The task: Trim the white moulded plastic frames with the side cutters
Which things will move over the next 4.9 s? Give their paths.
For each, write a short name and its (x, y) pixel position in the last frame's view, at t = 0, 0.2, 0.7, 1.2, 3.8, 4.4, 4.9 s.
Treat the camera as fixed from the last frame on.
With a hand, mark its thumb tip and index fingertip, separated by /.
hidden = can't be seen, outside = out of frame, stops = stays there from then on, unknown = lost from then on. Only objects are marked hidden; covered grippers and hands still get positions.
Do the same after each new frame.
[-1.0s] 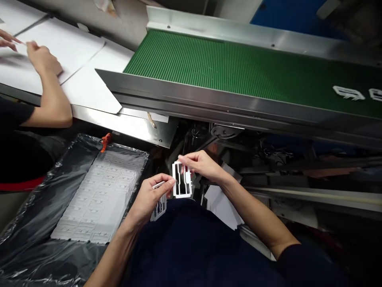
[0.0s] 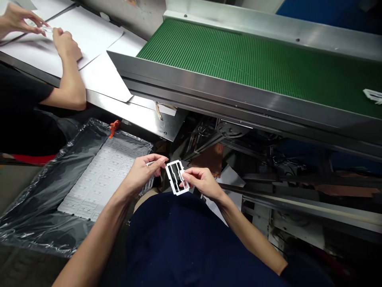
white moulded plastic frame: (178, 177) (178, 181) (178, 184) (178, 187) hidden (149, 201) (139, 217)
stack of white plastic frames: (150, 177) (153, 173) (160, 166) hidden hidden (134, 189) (120, 208)
left hand: (168, 160)/(168, 162) (174, 164)/(171, 168) (175, 167)/(170, 172) (172, 173)/(167, 177) unknown
right hand: (183, 175)/(180, 180) (184, 178)/(181, 183) (183, 180)/(181, 186) (182, 183)/(181, 189) (371, 143)/outside (151, 120)/(156, 113) (150, 120)/(155, 119)

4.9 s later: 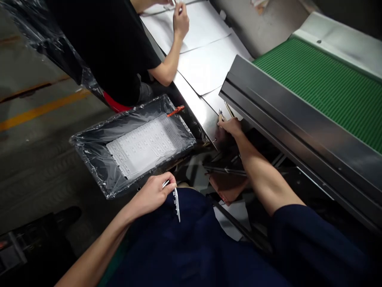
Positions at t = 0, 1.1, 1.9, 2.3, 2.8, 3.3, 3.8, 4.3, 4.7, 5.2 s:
side cutters with beige handles: (221, 119) (227, 208) (227, 208) (237, 197) (229, 201) (235, 195) (232, 200) (231, 201) (230, 201) (231, 186)
white moulded plastic frame: (177, 203) (203, 217) (202, 221) (201, 214) (200, 202) (202, 201) (202, 201) (200, 201) (200, 201) (204, 198)
stack of white plastic frames: (166, 184) (197, 193) (199, 196) (195, 199) (194, 210) (196, 209) stops
left hand: (175, 183)/(173, 189) (209, 199)/(201, 203) (210, 201)/(203, 204) (209, 213)/(208, 199) (207, 182)/(213, 196) (210, 181)/(217, 188) (210, 182)/(217, 190) (209, 184)/(216, 190) (208, 182)/(216, 191) (215, 181)/(219, 191)
right hand: (215, 121)/(218, 122) (232, 224)/(230, 201) (236, 219)/(238, 210) (239, 212)/(237, 203) (233, 212)/(231, 200) (233, 203)/(234, 196) (233, 208)/(234, 197) (234, 211)/(235, 200) (233, 209)/(234, 203) (228, 194)/(231, 189)

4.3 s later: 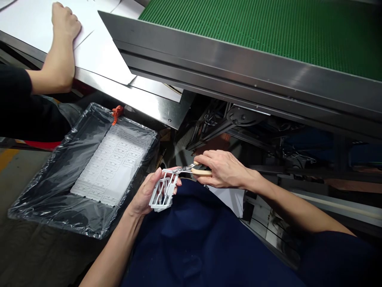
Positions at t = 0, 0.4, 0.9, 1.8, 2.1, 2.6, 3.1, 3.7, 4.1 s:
side cutters with beige handles: (195, 170) (195, 170) (182, 158) (178, 159) (202, 149) (205, 161) (190, 166) (205, 158) (206, 157)
white moulded plastic frame: (164, 189) (163, 189) (168, 184) (169, 185) (167, 179) (167, 169) (176, 167) (192, 159) (192, 160)
stack of white plastic frames: (161, 199) (160, 199) (164, 197) (164, 199) (164, 192) (162, 182) (169, 178) (171, 174) (172, 173)
left hand: (162, 169)/(179, 169) (160, 168)/(177, 170) (170, 163)/(182, 167) (174, 165)/(183, 171) (165, 160)/(179, 160) (159, 154)/(172, 149) (173, 152)/(176, 147) (169, 148)/(182, 150) (170, 149)/(182, 150)
right hand: (200, 176)/(199, 166) (199, 175)/(199, 170) (184, 167)/(185, 160) (183, 167)/(181, 161) (201, 159)/(201, 155) (197, 170)/(197, 168) (177, 180)/(184, 169) (203, 156)/(195, 164) (204, 156)/(196, 164)

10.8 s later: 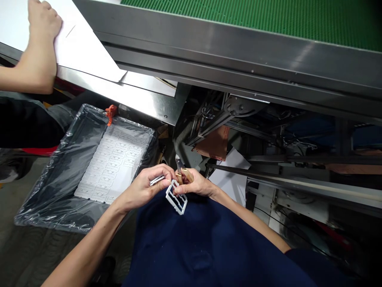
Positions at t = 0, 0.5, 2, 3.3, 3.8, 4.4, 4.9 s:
side cutters with beige handles: (182, 171) (197, 178) (206, 165) (202, 175) (202, 175) (204, 166) (201, 166)
white moulded plastic frame: (177, 198) (176, 198) (179, 196) (175, 196) (173, 195) (173, 191) (172, 190)
stack of white plastic frames: (157, 180) (158, 180) (161, 190) (162, 191) stops
left hand: (172, 180)/(169, 186) (174, 180)/(171, 186) (179, 191)/(182, 179) (171, 184)/(187, 174) (169, 185)/(185, 176) (167, 177)/(182, 170) (166, 173)/(180, 169)
right hand: (176, 194)/(179, 184) (202, 185)/(198, 176) (207, 172)/(216, 174) (210, 178)/(205, 170) (209, 177)/(206, 174) (204, 171)/(209, 171) (200, 171)/(206, 171)

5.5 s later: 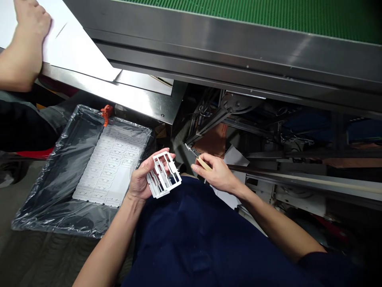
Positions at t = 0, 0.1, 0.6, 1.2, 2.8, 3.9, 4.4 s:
side cutters with beige handles: (199, 159) (198, 158) (200, 155) (185, 170) (167, 164) (139, 89) (143, 92)
white moulded plastic frame: (168, 171) (168, 171) (166, 169) (170, 165) (158, 160) hidden hidden
stack of white plastic frames: (157, 183) (157, 183) (157, 182) (162, 182) (156, 162) (54, 15) (45, 20)
left hand: (155, 159)/(166, 150) (155, 159)/(166, 150) (153, 160)/(163, 148) (158, 158)/(166, 146) (147, 142)/(154, 146) (64, 25)/(52, 15) (49, 23)/(42, 18)
right hand: (193, 166)/(198, 169) (192, 165)/(197, 168) (191, 164)/(195, 167) (173, 180)/(181, 168) (156, 171)/(163, 166) (135, 92)/(138, 92) (140, 94)/(145, 85)

